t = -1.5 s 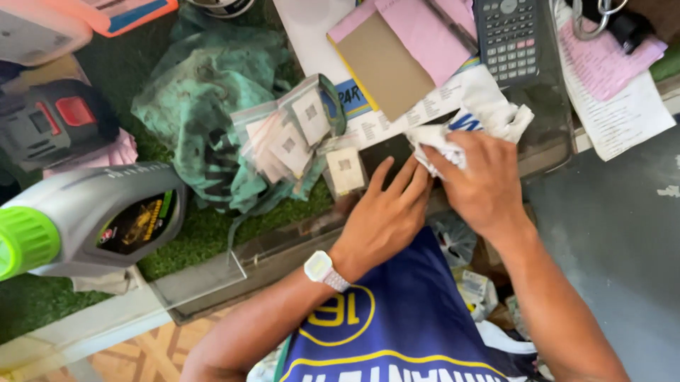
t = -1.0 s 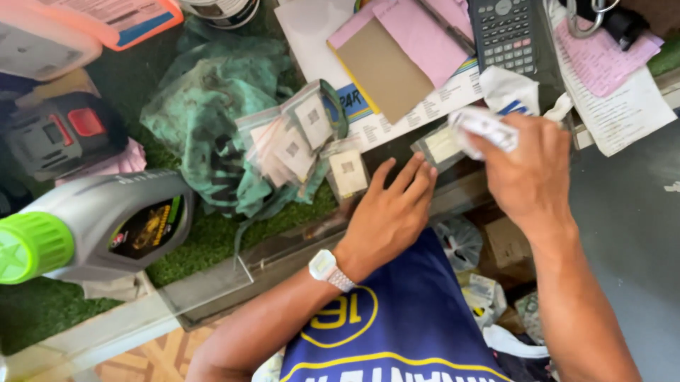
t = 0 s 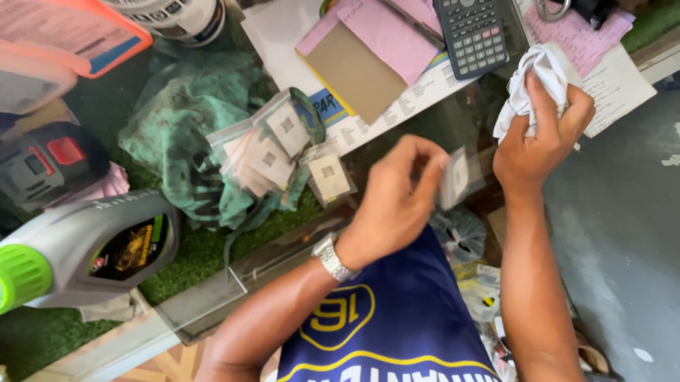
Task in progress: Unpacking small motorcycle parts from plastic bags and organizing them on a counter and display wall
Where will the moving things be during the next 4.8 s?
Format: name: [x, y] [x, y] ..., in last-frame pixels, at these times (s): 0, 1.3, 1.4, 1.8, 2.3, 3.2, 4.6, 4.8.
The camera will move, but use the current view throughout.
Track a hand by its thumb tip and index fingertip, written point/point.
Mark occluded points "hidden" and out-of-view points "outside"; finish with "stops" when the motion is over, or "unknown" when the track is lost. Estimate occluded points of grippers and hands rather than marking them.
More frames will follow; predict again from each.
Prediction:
white cloth with blue print: [537, 85] [468, 119] [465, 141] [470, 149] [496, 109] [508, 103] [444, 131] [477, 103]
small clear parts bag with white label: [455, 177] [415, 173] [397, 165] [400, 165] [430, 169] [362, 66] stops
small clear parts bag with white label: [328, 176] [328, 176] [328, 176] [328, 176] [328, 176] hidden hidden [416, 156]
left hand: [439, 161]/[438, 169] [408, 227]/[392, 180] [409, 228]/[392, 182] [416, 201]/[392, 184] [413, 176]/[414, 176] [357, 140]/[343, 96] [400, 219]/[398, 183] [400, 220]/[397, 179]
right hand: [533, 113]/[529, 76] [431, 141]/[437, 142] [415, 165]/[433, 176] [422, 180]/[435, 165] [493, 131]/[486, 104] [504, 126]/[494, 99] [415, 165]/[396, 158] [456, 140]/[442, 123]

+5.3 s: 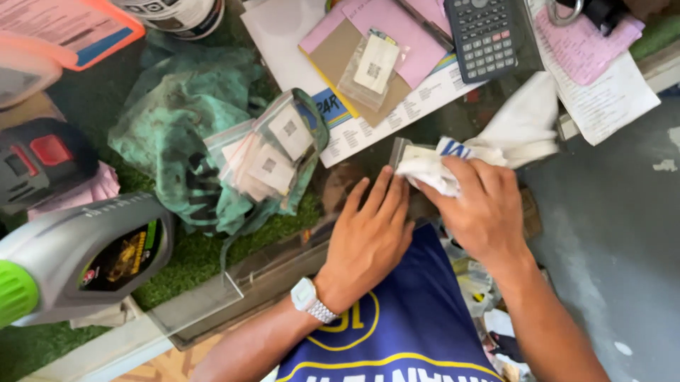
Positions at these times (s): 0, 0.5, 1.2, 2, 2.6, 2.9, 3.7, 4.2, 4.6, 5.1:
white cloth with blue print: [480, 149] [506, 106] [544, 94] [545, 87] [527, 90] [494, 92] [490, 120] [478, 122] [470, 119] [505, 118]
small clear parts bag with white label: [412, 156] [422, 159] [429, 150] [434, 134] [423, 145] [426, 140] [424, 151] [424, 156] [419, 162] [430, 156]
left hand: [414, 224]/[409, 181] [417, 209]/[413, 181] [446, 172]/[447, 145] [442, 170]/[437, 139] [418, 235]/[434, 180] [416, 238]/[434, 181] [416, 248]/[429, 189] [420, 246]/[430, 188] [441, 241]/[430, 193] [442, 174]/[417, 151]
right hand: [428, 171]/[446, 161] [436, 129]/[449, 118] [533, 114]/[531, 87] [525, 116]/[527, 86] [489, 118]/[491, 97] [459, 117]/[463, 102] [449, 154]/[454, 148] [446, 148]/[438, 144] [448, 139]/[452, 131] [488, 135]/[486, 141]

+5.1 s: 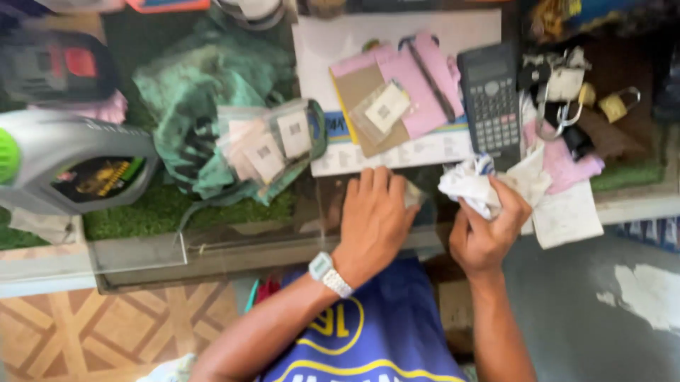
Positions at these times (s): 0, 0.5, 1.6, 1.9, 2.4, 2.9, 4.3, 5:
white cloth with blue print: [483, 184] [494, 184] [521, 181] [515, 187] [487, 180] [470, 178] [491, 197] [549, 209]
small clear parts bag with white label: [412, 194] [405, 99] [394, 102] stops
small clear parts bag with white label: [293, 131] [293, 131] [432, 182] [439, 193] hidden hidden [428, 175] [481, 212]
left hand: [414, 210]/[401, 179] [411, 134]/[403, 96] [421, 167]/[410, 169] [435, 177]/[427, 171] [431, 230]/[427, 208] [428, 236]/[430, 211] [432, 233]/[431, 204] [472, 207]/[469, 198]
right hand: [465, 192]/[462, 197] [475, 196]/[467, 199] [501, 202]/[497, 189] [494, 200]/[494, 190] [426, 191]/[430, 189] [426, 188]/[427, 184] [458, 221]/[454, 217] [539, 229]/[539, 210]

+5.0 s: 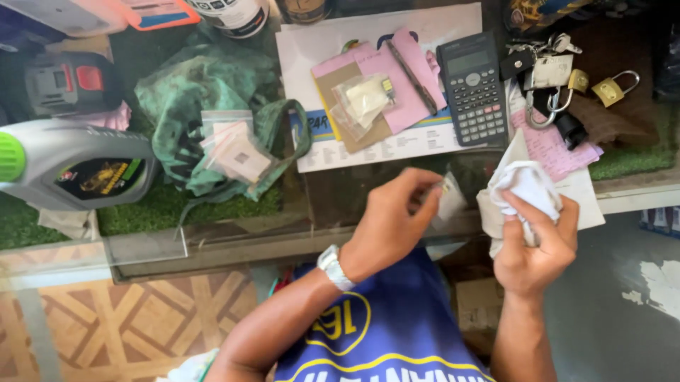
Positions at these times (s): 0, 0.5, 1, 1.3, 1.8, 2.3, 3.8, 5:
white cloth with blue print: [521, 191] [469, 171] [475, 182] [470, 179] [502, 192] [477, 183] [470, 167] [438, 141]
small clear parts bag with white label: [450, 197] [436, 191] [422, 185] [417, 185] [424, 183] [429, 158] [330, 58] [330, 58]
left hand: [438, 191]/[436, 183] [415, 195]/[420, 174] [409, 193]/[414, 170] [399, 197]/[416, 166] [398, 183]/[420, 173] [404, 196]/[404, 171] [217, 148]/[199, 148] [386, 184]/[392, 152]
right hand: [512, 212]/[511, 193] [429, 187]/[422, 174] [451, 203]/[446, 191] [443, 200]/[440, 184] [488, 220]/[484, 196] [437, 206]/[435, 196] [454, 188]/[444, 168] [403, 155]/[394, 131]

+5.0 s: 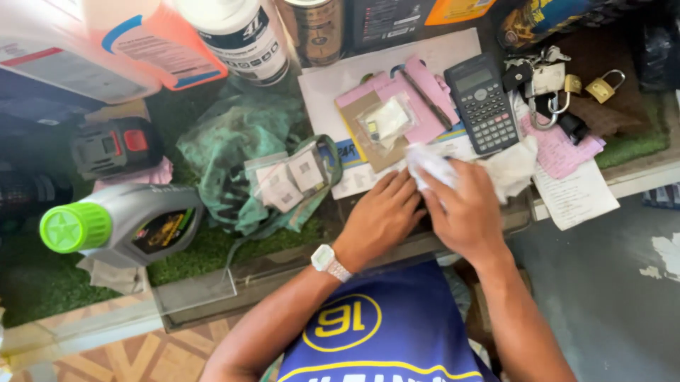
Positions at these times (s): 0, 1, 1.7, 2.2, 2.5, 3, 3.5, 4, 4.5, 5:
white cloth with blue print: [467, 168] [485, 192] [470, 187] [477, 192] [496, 195] [496, 199] [476, 185] [482, 178] [471, 192] [498, 179]
small clear parts bag with white label: hidden [432, 179] [430, 173] [428, 169] [436, 182] [423, 191] [412, 188] [419, 191] [425, 185] [433, 193]
left hand: [425, 209]/[426, 182] [421, 217]/[417, 188] [402, 193]/[424, 161] [408, 185]/[426, 166] [416, 193]/[418, 187] [409, 198]/[409, 177] [402, 251]/[404, 217] [407, 252]/[409, 217] [426, 225]/[411, 218] [434, 195]/[426, 179]
right hand: [437, 183]/[428, 165] [454, 209]/[445, 192] [423, 208]/[423, 197] [443, 207]/[437, 185] [471, 213]/[471, 194] [472, 216]/[471, 198] [445, 206]/[437, 193] [443, 194]/[434, 171] [440, 215]/[440, 212] [481, 194]/[464, 186]

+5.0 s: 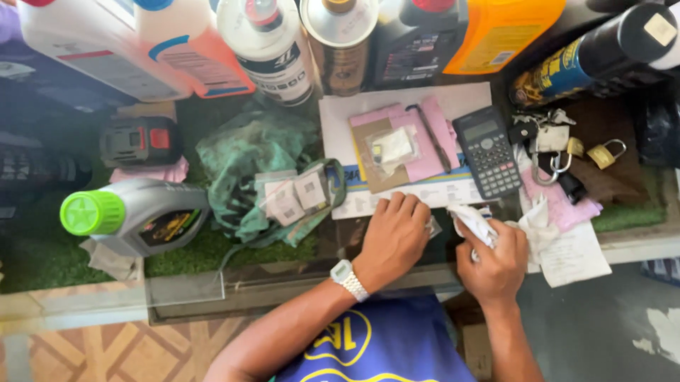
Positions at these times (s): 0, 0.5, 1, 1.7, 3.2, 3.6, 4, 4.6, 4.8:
white cloth with blue print: [494, 223] [487, 220] [485, 222] [483, 226] [447, 217] [444, 213] [439, 209] [474, 225] [475, 228]
small clear parts bag with white label: [431, 226] [391, 134] [384, 137] stops
small clear parts bag with white label: [309, 189] [309, 189] [315, 188] [418, 222] [398, 209] [397, 210] [396, 208] [405, 223] [417, 236]
left hand: [429, 230]/[423, 214] [399, 165]/[413, 149] [301, 181]/[298, 191] [402, 223]/[395, 216] [371, 250]/[366, 214] [369, 255]/[361, 212] [372, 258]/[358, 212] [379, 242]/[378, 237] [389, 246]/[384, 244]
right hand: [476, 235]/[460, 225] [472, 233]/[457, 225] [475, 233]/[457, 219] [468, 233]/[454, 222] [417, 231]/[414, 222] [422, 224]/[411, 208] [412, 217]/[404, 194] [464, 237]/[458, 218] [461, 235]/[456, 217]

